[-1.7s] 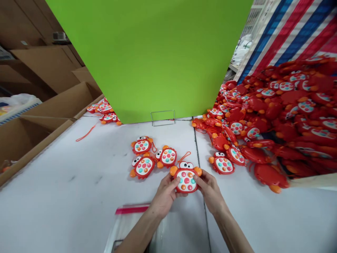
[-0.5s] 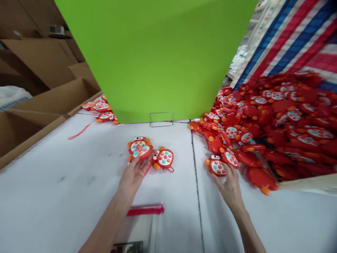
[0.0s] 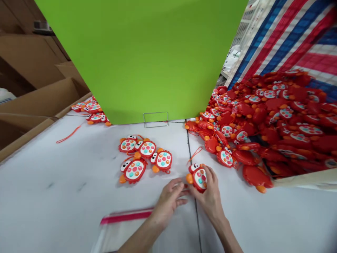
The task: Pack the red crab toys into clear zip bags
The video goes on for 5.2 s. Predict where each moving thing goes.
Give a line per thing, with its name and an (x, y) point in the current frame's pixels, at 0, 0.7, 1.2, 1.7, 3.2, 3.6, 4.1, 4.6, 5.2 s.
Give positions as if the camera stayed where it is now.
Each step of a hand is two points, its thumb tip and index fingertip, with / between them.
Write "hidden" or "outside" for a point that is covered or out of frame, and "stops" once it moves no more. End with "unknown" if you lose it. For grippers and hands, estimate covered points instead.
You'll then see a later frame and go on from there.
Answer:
red crab toy: (200, 178) (180, 193) (179, 194) (181, 194) (145, 156) stops
red crab toy: (226, 157) (226, 157) (226, 157) (226, 157) (191, 190) (188, 194) (186, 199) (184, 200) (132, 142)
left hand: (182, 183)/(183, 180) (185, 199)/(179, 184) (178, 196)/(177, 187) (183, 201)/(181, 190) (191, 195)/(186, 182) (192, 202)/(184, 185) (187, 201)/(186, 187) (184, 204)/(181, 186) (133, 149)/(136, 145)
right hand: (193, 185)/(203, 166) (190, 189)/(186, 184) (185, 191)/(187, 179) (179, 192)/(184, 182) (202, 193)/(198, 184) (198, 195)/(194, 189) (190, 196)/(191, 180) (182, 193)/(183, 180) (206, 148)/(212, 140)

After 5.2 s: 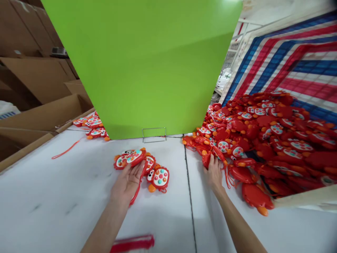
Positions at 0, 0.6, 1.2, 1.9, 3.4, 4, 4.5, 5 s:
red crab toy: (131, 159) (133, 145) stops
red crab toy: (207, 159) (193, 192) (181, 209) (180, 218) (155, 166) stops
red crab toy: hidden (191, 156) (191, 156) (191, 156) (183, 199) (178, 214) (180, 225) (145, 172)
left hand: (131, 166)/(134, 161) (185, 195)/(186, 192) (188, 218)/(180, 201) (184, 226)/(182, 206) (174, 196)/(176, 189) (179, 219)/(177, 206) (180, 232)/(181, 213) (142, 177)/(141, 173)
right hand: (204, 164)/(210, 156) (204, 196)/(199, 192) (191, 204)/(188, 200) (180, 211)/(182, 200) (193, 196)/(190, 187) (190, 216)/(186, 205) (181, 215)/(183, 207) (246, 201)/(250, 187)

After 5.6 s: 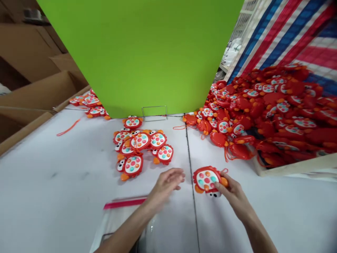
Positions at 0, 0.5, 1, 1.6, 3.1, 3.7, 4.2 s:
red crab toy: (206, 179) (188, 198) (182, 187) (180, 189) (98, 155) stops
red crab toy: hidden hidden hidden hidden (195, 128) (173, 174) (175, 185)
left hand: (181, 175)/(182, 170) (193, 195)/(189, 192) (178, 176)/(178, 176) (180, 184)/(179, 180) (133, 162)/(133, 160) (168, 173)/(169, 165) (176, 188)/(173, 174)
right hand: (216, 181)/(215, 175) (191, 191)/(191, 186) (192, 188)/(189, 182) (188, 185)/(186, 179) (201, 130)/(200, 130) (183, 175)/(182, 172) (185, 180)/(182, 173)

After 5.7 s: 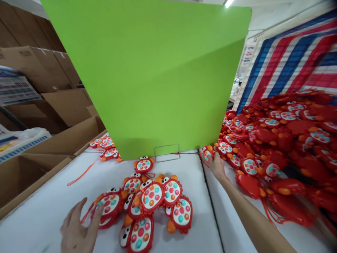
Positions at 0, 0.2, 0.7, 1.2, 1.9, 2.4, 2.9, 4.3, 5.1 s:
red crab toy: (207, 154) (205, 173) outside outside (137, 221) (126, 192) stops
red crab toy: (290, 209) (290, 209) (290, 209) (290, 209) (290, 209) (284, 204) outside outside outside
left hand: (102, 206)/(88, 198) (127, 223)/(125, 212) outside/(192, 239) outside (133, 214)/(128, 212) (131, 212)/(124, 201) outside/(207, 228) outside outside
right hand: (207, 154)/(208, 152) (212, 170)/(209, 169) outside/(207, 250) outside/(212, 250) (271, 223)/(274, 205) (294, 214)/(293, 207) outside/(234, 252) outside outside

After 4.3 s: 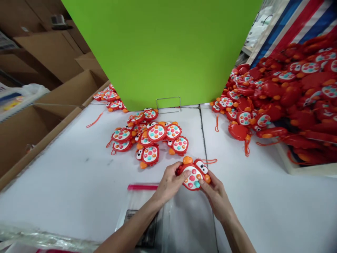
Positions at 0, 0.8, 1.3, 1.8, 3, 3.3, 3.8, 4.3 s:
red crab toy: (193, 176) (194, 186) (135, 136) (140, 121) stops
red crab toy: (239, 131) (239, 131) (239, 131) (236, 131) (190, 169) (192, 173) (190, 167) (189, 177)
left hand: (190, 170)/(190, 172) (192, 191)/(195, 178) (132, 137)/(129, 134) (128, 138)/(123, 134) (189, 164)/(190, 155) (186, 165)/(185, 156) (191, 174)/(188, 165) (190, 181)/(187, 173)
right hand: (202, 179)/(199, 166) (192, 180)/(194, 172) (222, 161)/(222, 155) (233, 138)/(241, 127) (200, 172)/(196, 160) (198, 168)/(193, 163) (197, 172)/(195, 164) (199, 171)/(197, 168)

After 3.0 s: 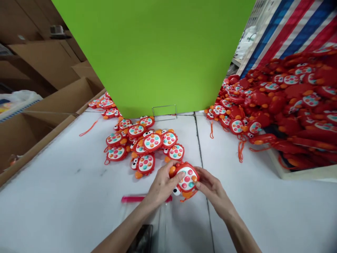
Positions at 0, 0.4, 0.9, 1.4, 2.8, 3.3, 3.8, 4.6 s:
red crab toy: (186, 179) (187, 183) (186, 177) (184, 188) (105, 173) stops
red crab toy: hidden hidden hidden hidden (262, 133) (241, 141) (190, 176) (187, 185)
left hand: (185, 174)/(185, 164) (182, 175)/(181, 166) (187, 184)/(184, 175) (186, 191)/(184, 182) unknown
right hand: (196, 181)/(192, 169) (194, 177)/(189, 172) (193, 181)/(191, 173) (195, 180)/(193, 177) (257, 134)/(267, 131) (243, 152)/(250, 139) (208, 181)/(207, 169) (192, 183)/(194, 168)

